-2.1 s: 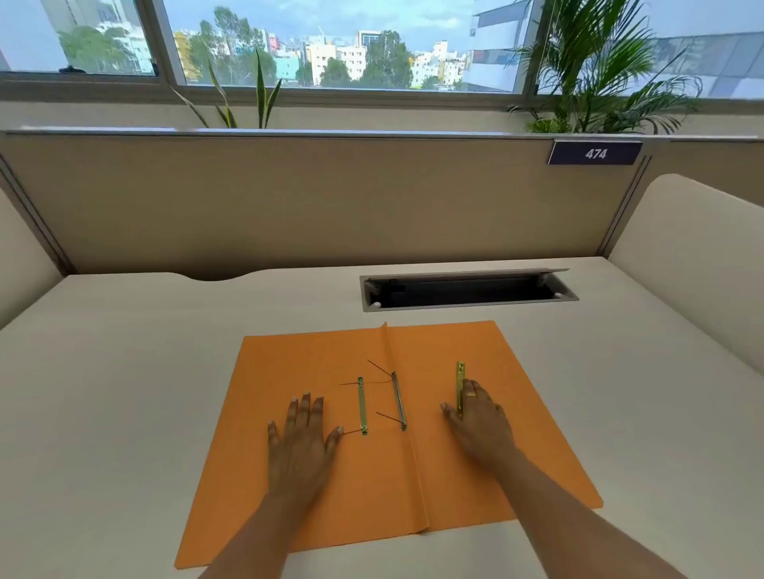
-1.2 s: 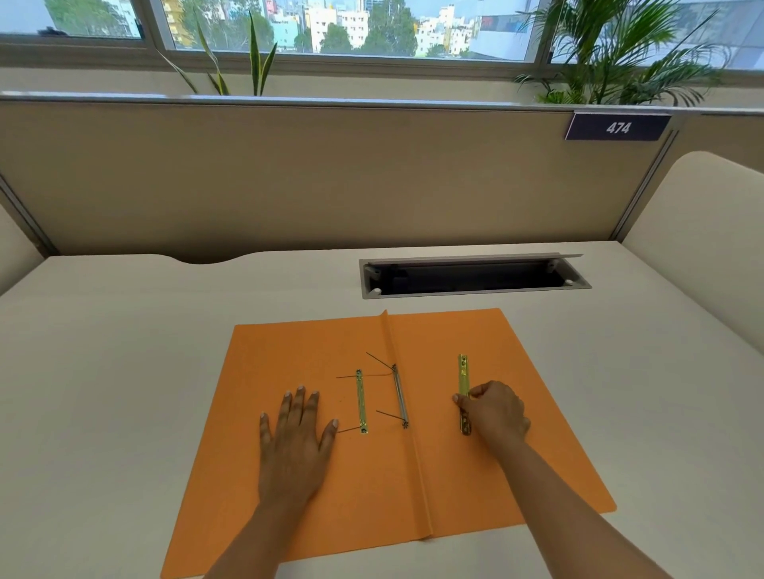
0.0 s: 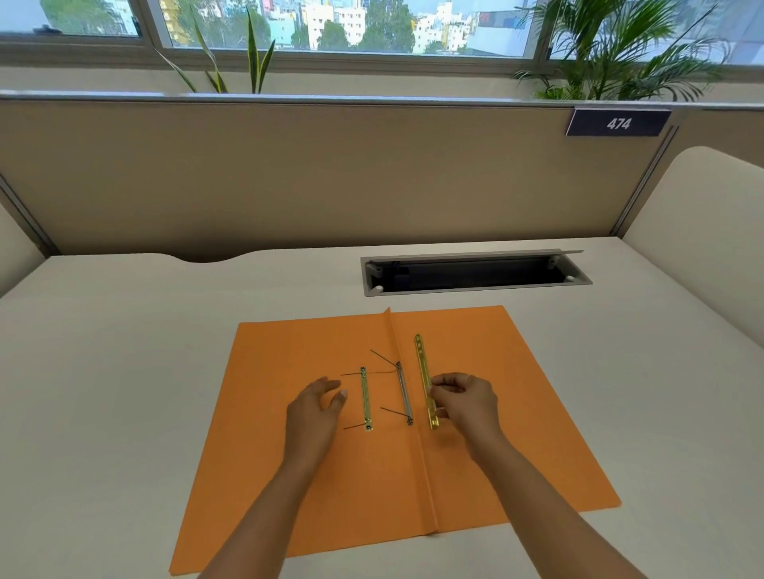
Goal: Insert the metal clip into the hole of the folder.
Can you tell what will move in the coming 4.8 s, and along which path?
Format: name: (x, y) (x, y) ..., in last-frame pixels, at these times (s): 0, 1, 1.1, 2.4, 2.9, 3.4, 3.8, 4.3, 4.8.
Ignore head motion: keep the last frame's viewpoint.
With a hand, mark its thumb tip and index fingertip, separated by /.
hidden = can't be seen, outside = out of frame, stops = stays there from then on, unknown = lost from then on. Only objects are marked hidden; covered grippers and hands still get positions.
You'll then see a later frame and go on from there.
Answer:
gold metal clip bar: (426, 382) (364, 388) (364, 388) (369, 391) (369, 391) (368, 390) (368, 390) (371, 390) (383, 393)
left hand: (342, 388)/(339, 380) (370, 370)/(373, 375) (370, 369)/(373, 375) (378, 372)/(379, 378) (378, 373)/(379, 382) (376, 372)/(377, 379) (376, 374)/(376, 379) (383, 376)/(381, 382) (349, 389)/(346, 379)
right hand: (434, 390)/(431, 386) (383, 365)/(382, 343) (384, 361)/(380, 348) (391, 368)/(390, 370) (381, 410)/(379, 410) (377, 411)/(375, 410) (376, 409)/(376, 408) (373, 396)/(378, 395) (395, 407)/(391, 401)

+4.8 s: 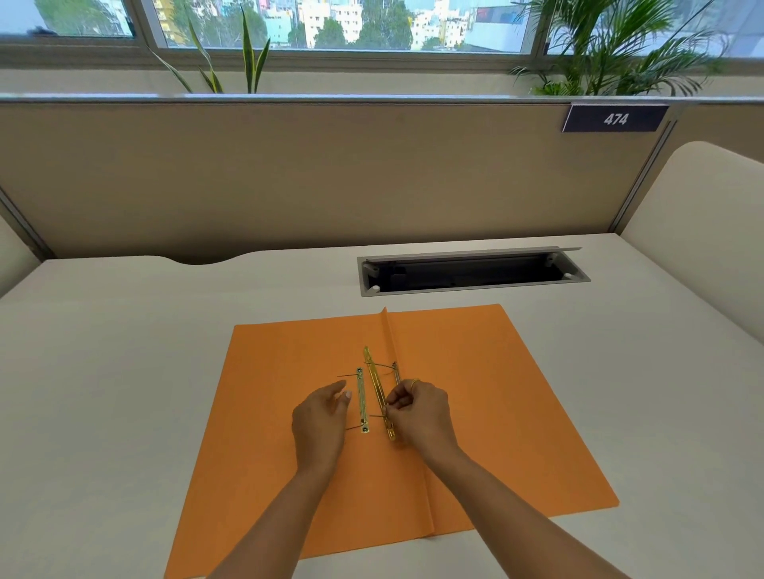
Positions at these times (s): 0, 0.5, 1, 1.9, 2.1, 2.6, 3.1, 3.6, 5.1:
gold metal clip bar: (380, 394) (399, 396) stops
left hand: (345, 390)/(342, 381) (331, 416)/(322, 390) (331, 416)/(322, 389) (330, 416)/(323, 390) (333, 414)/(322, 388) (423, 443)/(408, 385) (426, 454)/(408, 385) (428, 474)/(407, 386) (426, 471)/(407, 387)
right hand: (392, 408)/(387, 403) (409, 409)/(400, 405) (409, 404)/(405, 395) (400, 436)/(405, 401) (402, 436)/(405, 400) (404, 435)/(407, 403) (402, 435)/(403, 403) (415, 418)/(409, 417) (409, 460)/(409, 456)

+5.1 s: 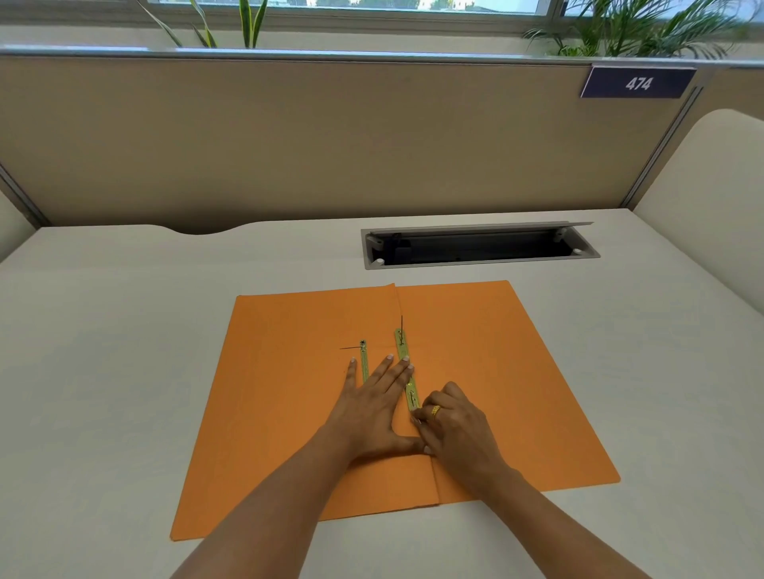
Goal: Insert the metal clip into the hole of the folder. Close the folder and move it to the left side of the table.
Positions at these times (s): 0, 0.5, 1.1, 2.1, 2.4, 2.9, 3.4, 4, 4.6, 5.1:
left hand: (430, 442)/(412, 360) (432, 444)/(411, 358) (433, 444)/(413, 358) (433, 443)/(411, 358) (434, 444)/(412, 360) (433, 445)/(412, 359) (433, 444)/(412, 359) (433, 444)/(411, 359) (432, 443)/(409, 359) (398, 427)/(367, 365)
right hand: (412, 431)/(413, 427) (426, 422)/(424, 424) (403, 333)/(405, 323) (409, 331)/(413, 336) (407, 331)/(410, 334) (401, 328)/(402, 327) (395, 327)/(392, 325) (403, 326)/(403, 326) (417, 350)/(403, 328) (454, 395)/(451, 373)

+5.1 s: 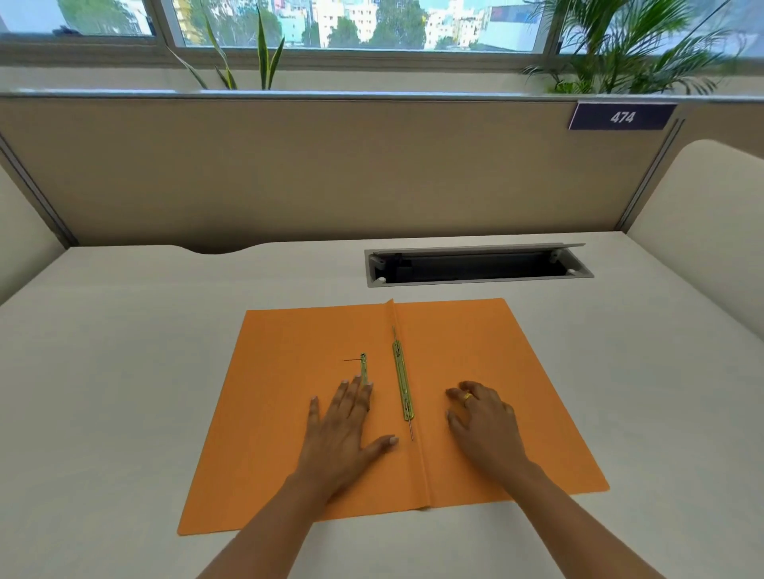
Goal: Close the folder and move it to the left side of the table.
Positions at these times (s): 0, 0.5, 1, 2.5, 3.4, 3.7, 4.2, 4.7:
orange paper folder: (396, 406) (396, 406) (398, 412) (443, 430) (495, 391) (488, 401) (481, 396) (480, 398)
left hand: (394, 434)/(367, 376) (296, 462)/(257, 428) (246, 466)/(214, 458) (297, 336)/(362, 337) (448, 550)/(439, 474) (444, 540)/(436, 477) (439, 480)/(425, 427) (438, 398)/(411, 373)
right hand: (449, 405)/(447, 385) (488, 464)/(506, 428) (503, 500)/(529, 455) (365, 424)/(394, 318) (629, 468)/(624, 430) (610, 498)/(612, 468) (566, 445)/(583, 429) (528, 397)/(563, 375)

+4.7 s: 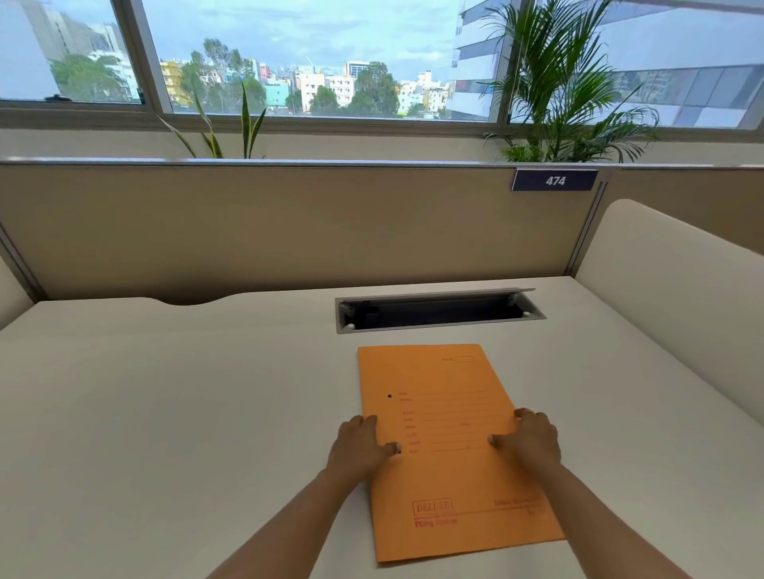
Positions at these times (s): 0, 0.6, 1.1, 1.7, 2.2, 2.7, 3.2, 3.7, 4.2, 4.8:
orange paper folder: (445, 439) (450, 436) (440, 428) (401, 423) (242, 399) (66, 384) (14, 394) outside (0, 383) (34, 350)
left hand: (400, 440)/(376, 416) (377, 445)/(378, 414) (366, 440)/(360, 415) (315, 436)/(311, 418) (150, 413)/(150, 401) outside outside outside (13, 398)/outside (47, 363)/(24, 347)
right hand: (487, 436)/(518, 413) (486, 439)/(527, 419) (514, 437)/(518, 422) (479, 432)/(479, 405) (322, 404)/(333, 378) (144, 383)/(165, 358) (86, 397)/(111, 376) outside/(25, 408) outside/(30, 393) (25, 393)/(60, 360)

